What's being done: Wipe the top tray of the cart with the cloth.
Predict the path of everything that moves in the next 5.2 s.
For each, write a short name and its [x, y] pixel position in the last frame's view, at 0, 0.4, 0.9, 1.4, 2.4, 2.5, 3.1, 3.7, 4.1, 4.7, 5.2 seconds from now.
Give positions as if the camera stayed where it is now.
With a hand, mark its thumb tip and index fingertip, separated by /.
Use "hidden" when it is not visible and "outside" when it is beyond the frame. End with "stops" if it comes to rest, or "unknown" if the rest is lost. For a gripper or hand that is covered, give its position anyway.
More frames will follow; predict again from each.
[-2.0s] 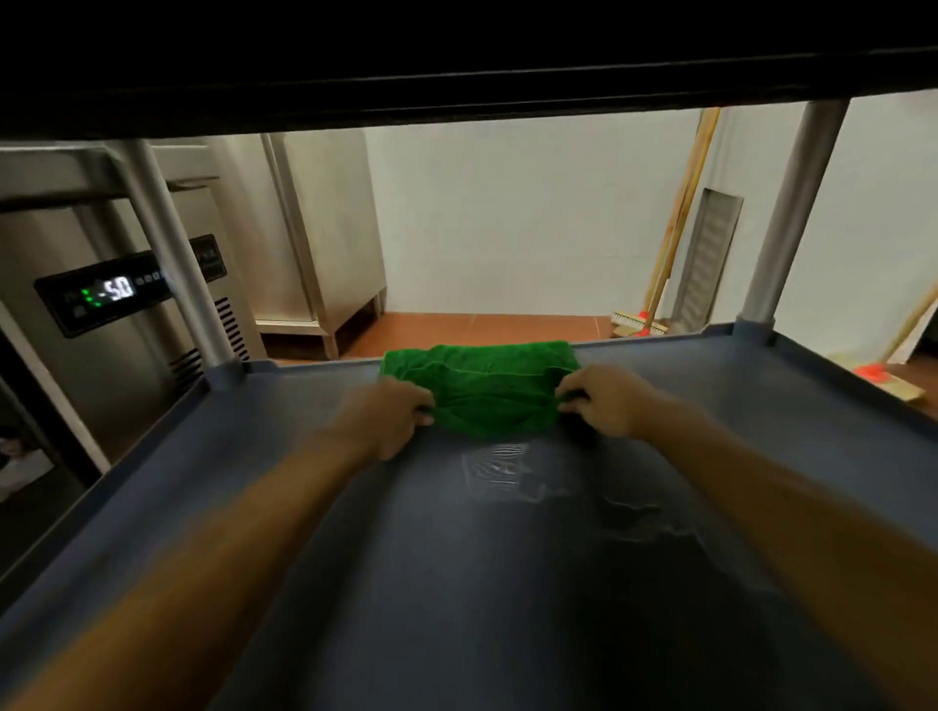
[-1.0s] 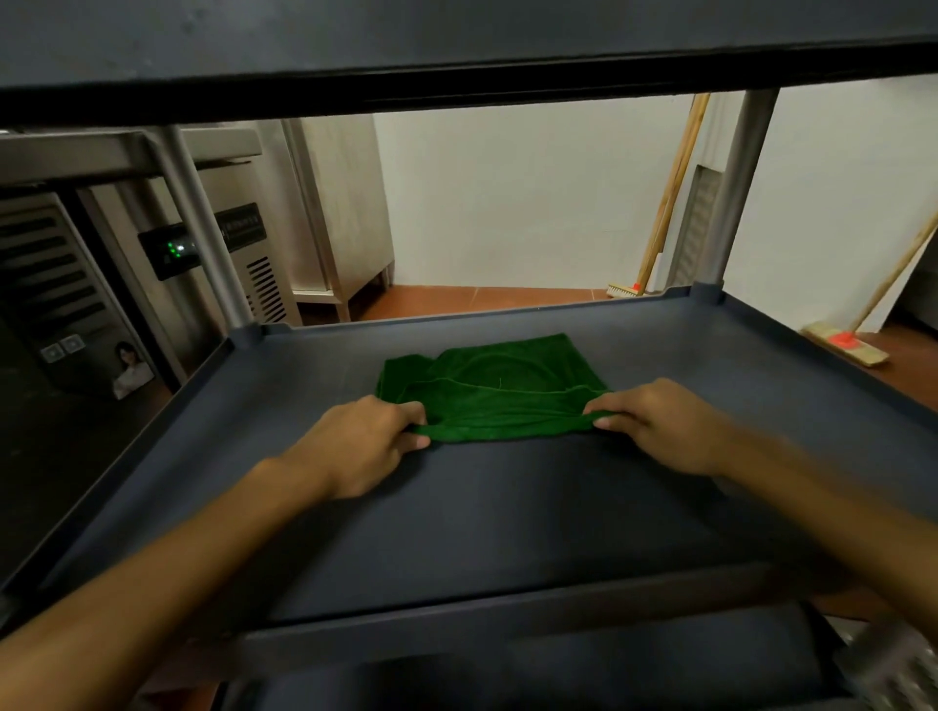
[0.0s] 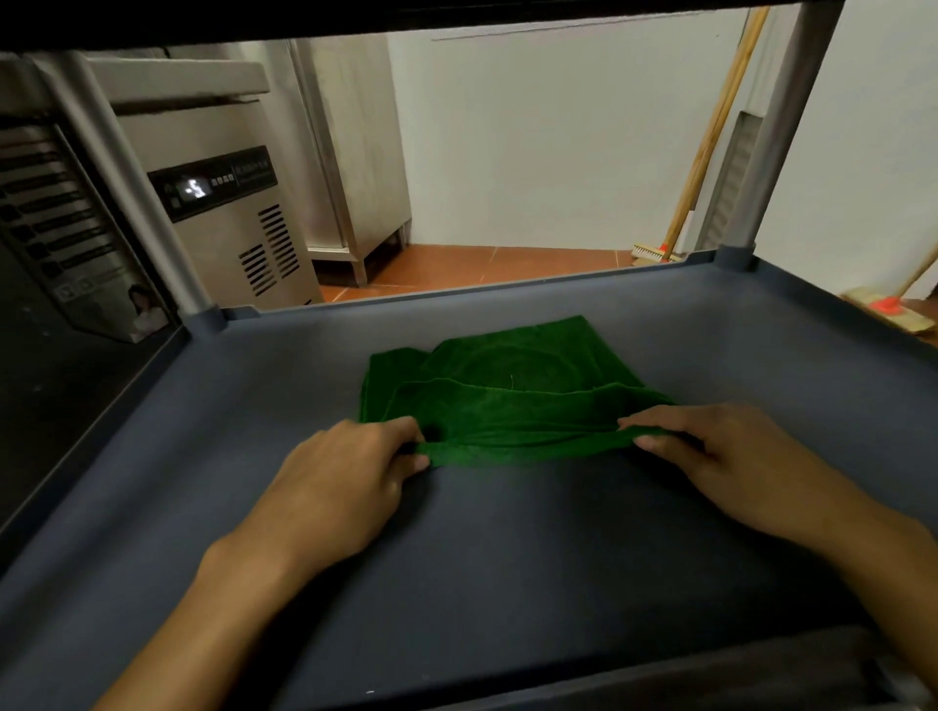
green cloth: [506, 396] [514, 342] [531, 347] [547, 401] [534, 370] [523, 370] [532, 377] [545, 401] [544, 404] [504, 391] [298, 394]
left hand: [427, 451]/[421, 449] [434, 368]/[424, 376] [453, 361]/[436, 376] [453, 370]/[442, 400] [459, 346]/[461, 322] [468, 369]/[474, 340] [494, 408]/[496, 371] [474, 364]/[435, 398] [473, 342]/[458, 371] [444, 378]/[443, 352] [420, 346]/[409, 330]
right hand: [640, 436]/[612, 421] [616, 370]/[603, 360] [641, 361]/[643, 373] [631, 404]/[648, 420] [601, 352]/[594, 321] [584, 392]/[571, 346] [584, 423]/[567, 379] [597, 402]/[578, 387] [592, 377]/[576, 372] [544, 424]/[537, 337] [394, 407]/[377, 388]

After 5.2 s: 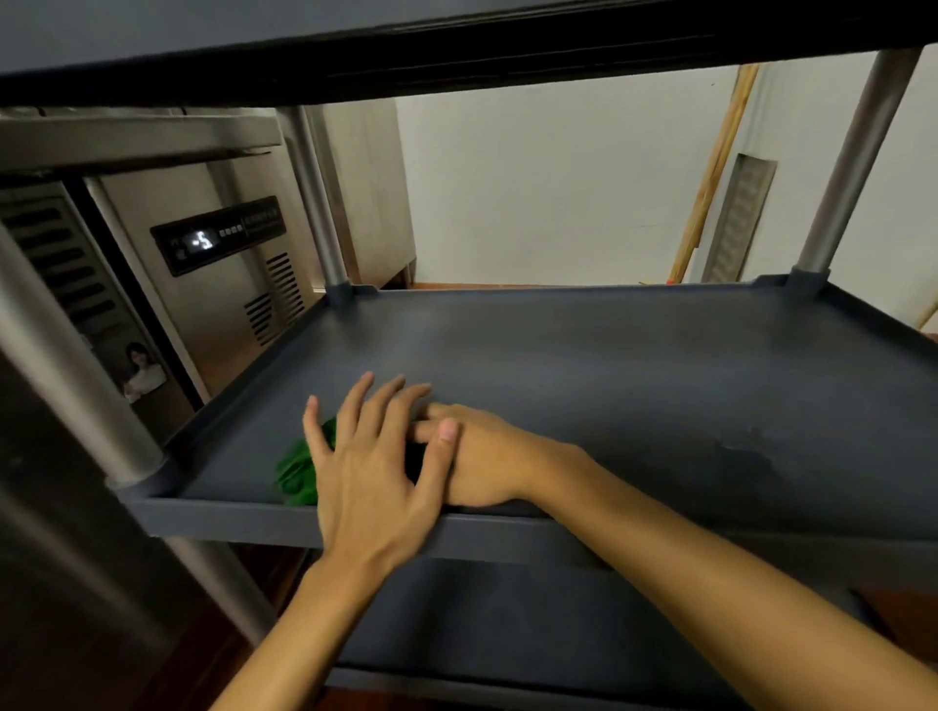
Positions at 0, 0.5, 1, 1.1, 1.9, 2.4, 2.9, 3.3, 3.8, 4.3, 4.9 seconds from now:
green cloth: [305, 469] [544, 465] [795, 455] [786, 457] [619, 409] [452, 418] [407, 401] [502, 391] [735, 403] [865, 410] [752, 415]
left hand: [443, 418]/[427, 394] [435, 409]/[418, 395] [452, 421]/[443, 415] [507, 430]/[500, 424] [534, 445]/[537, 457] [355, 410]/[353, 387] [366, 398]/[367, 382] [481, 391]/[487, 374] [602, 408]/[602, 383] [615, 406]/[614, 394] [366, 386]/[357, 367]
right hand: [412, 482]/[391, 458] [625, 488]/[588, 445] [883, 479]/[937, 394] [873, 456]/outside [623, 387]/[661, 355] [449, 401]/[492, 359] [378, 418]/[395, 380] [492, 393]/[512, 361] [775, 408]/[766, 361] [920, 373]/[882, 341] [722, 395]/[726, 363]

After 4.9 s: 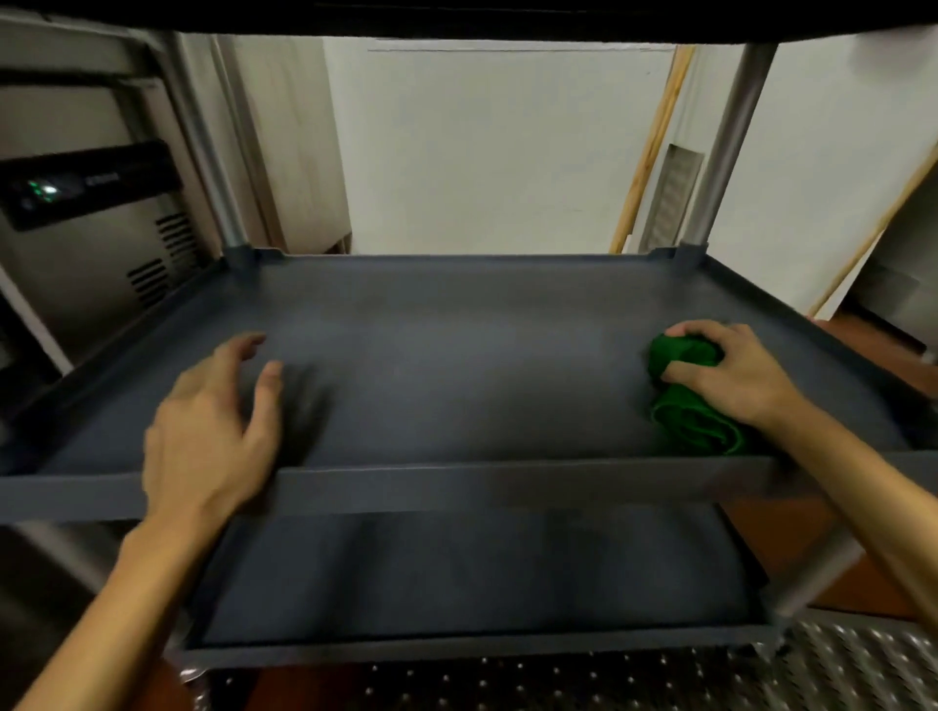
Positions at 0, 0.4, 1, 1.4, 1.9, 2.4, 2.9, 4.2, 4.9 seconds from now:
green cloth: [686, 396] [435, 379] [246, 340] [463, 372] [649, 371] [597, 357] [413, 346] [414, 406] [318, 630]
left hand: [270, 367]/[263, 345] [249, 356]/[229, 325] [162, 348]/[190, 319] [215, 338]/[230, 351] [212, 341]/[224, 365] [116, 366]/[150, 353] [95, 391]/[92, 346] [113, 388]/[141, 398] [296, 523]/[398, 543]
right hand: [659, 376]/[663, 343] [407, 358]/[412, 329] [213, 382]/[208, 372] [446, 366]/[440, 339] [644, 380]/[613, 351] [604, 360]/[599, 308] [407, 360]/[394, 336] [454, 393]/[426, 391] [372, 590]/[301, 571]

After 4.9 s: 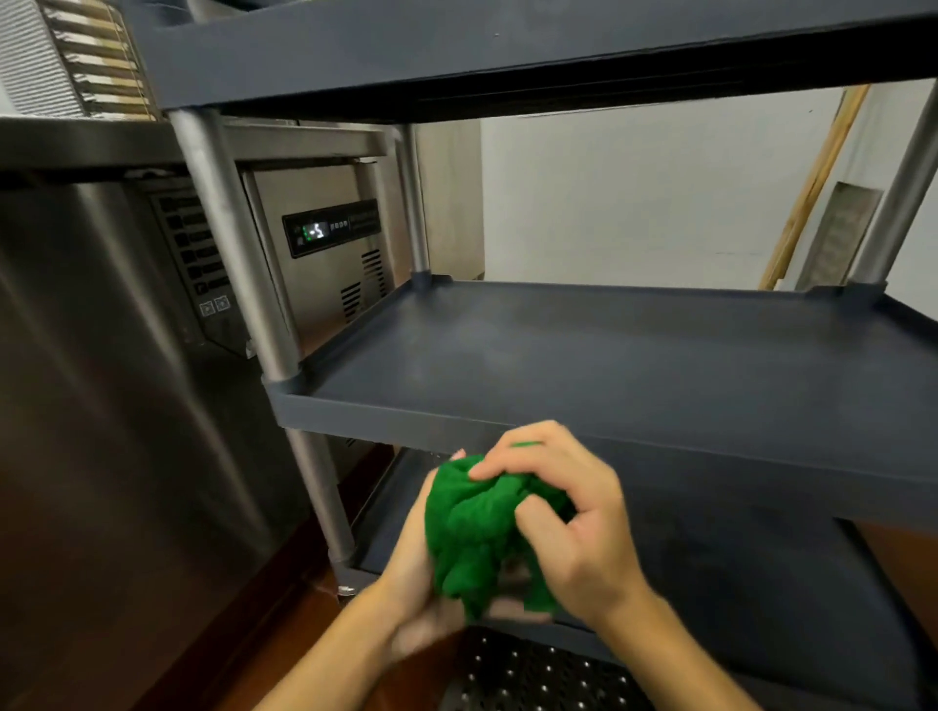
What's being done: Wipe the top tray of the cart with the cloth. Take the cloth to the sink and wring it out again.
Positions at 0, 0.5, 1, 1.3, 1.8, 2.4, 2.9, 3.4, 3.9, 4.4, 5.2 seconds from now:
green cloth: [481, 528] [497, 526] [317, 234] hidden hidden hidden hidden hidden hidden hidden hidden
left hand: [466, 456]/[535, 492] [475, 559]/[525, 503] [292, 186]/[343, 260] unknown
right hand: [525, 498]/[480, 473] [550, 492]/[494, 448] [299, 104]/[393, 207] unknown

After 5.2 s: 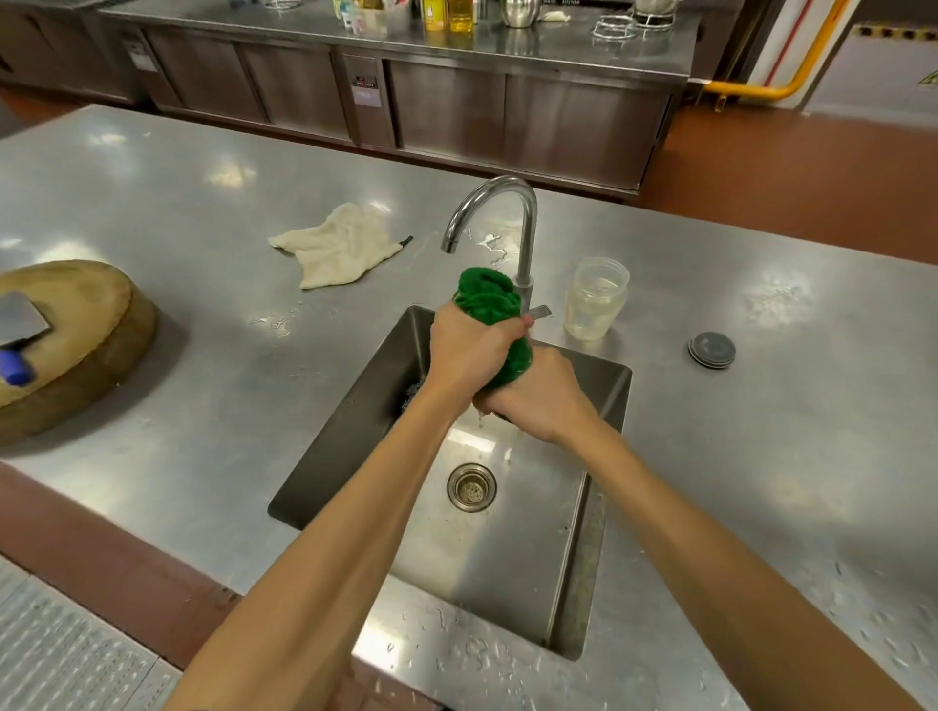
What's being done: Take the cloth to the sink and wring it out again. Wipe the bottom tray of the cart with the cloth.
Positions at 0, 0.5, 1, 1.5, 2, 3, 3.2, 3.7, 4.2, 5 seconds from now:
green cloth: [494, 323] [479, 351] [488, 377] [585, 421] outside hidden hidden hidden hidden hidden
left hand: [532, 325]/[512, 310] [510, 352]/[508, 329] [524, 377]/[518, 351] [588, 392]/[582, 370] outside unknown
right hand: [483, 402]/[491, 390] [467, 428]/[489, 408] [472, 449]/[490, 434] [585, 425]/[583, 421] outside unknown

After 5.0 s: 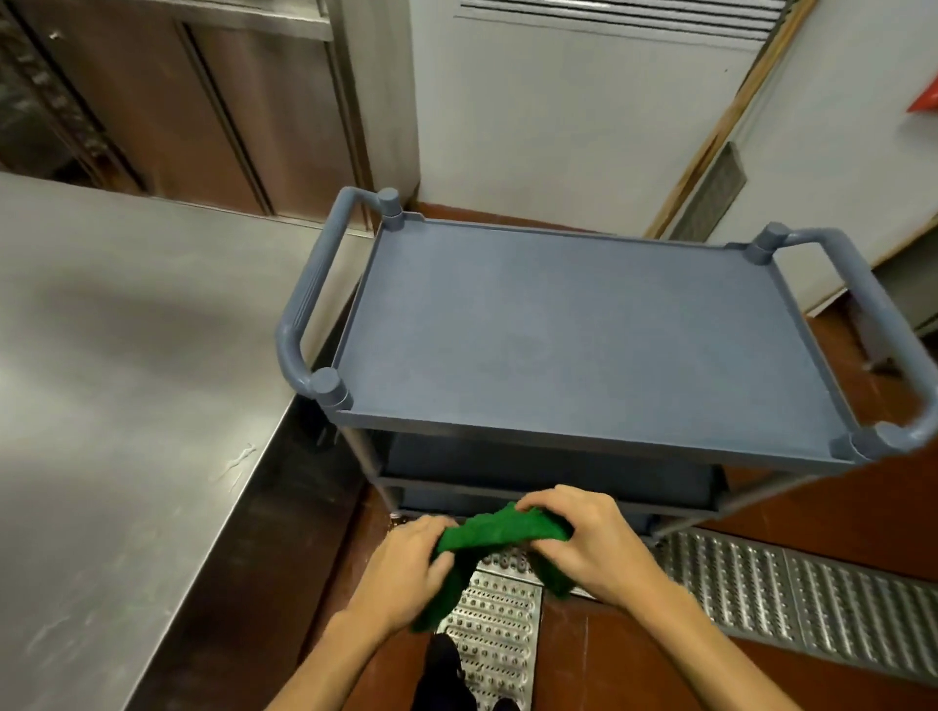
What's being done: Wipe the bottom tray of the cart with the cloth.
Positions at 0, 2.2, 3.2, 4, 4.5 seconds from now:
green cloth: [494, 540] [442, 423] [442, 453] [454, 506] [467, 505]
left hand: [452, 555]/[460, 525] [414, 435]/[415, 427] [415, 476]/[417, 470] [426, 522]/[432, 522] [430, 492]/[435, 493]
right hand: [524, 538]/[514, 514] [480, 429]/[479, 421] [485, 461]/[474, 456] [491, 505]/[484, 506] [501, 480]/[505, 487]

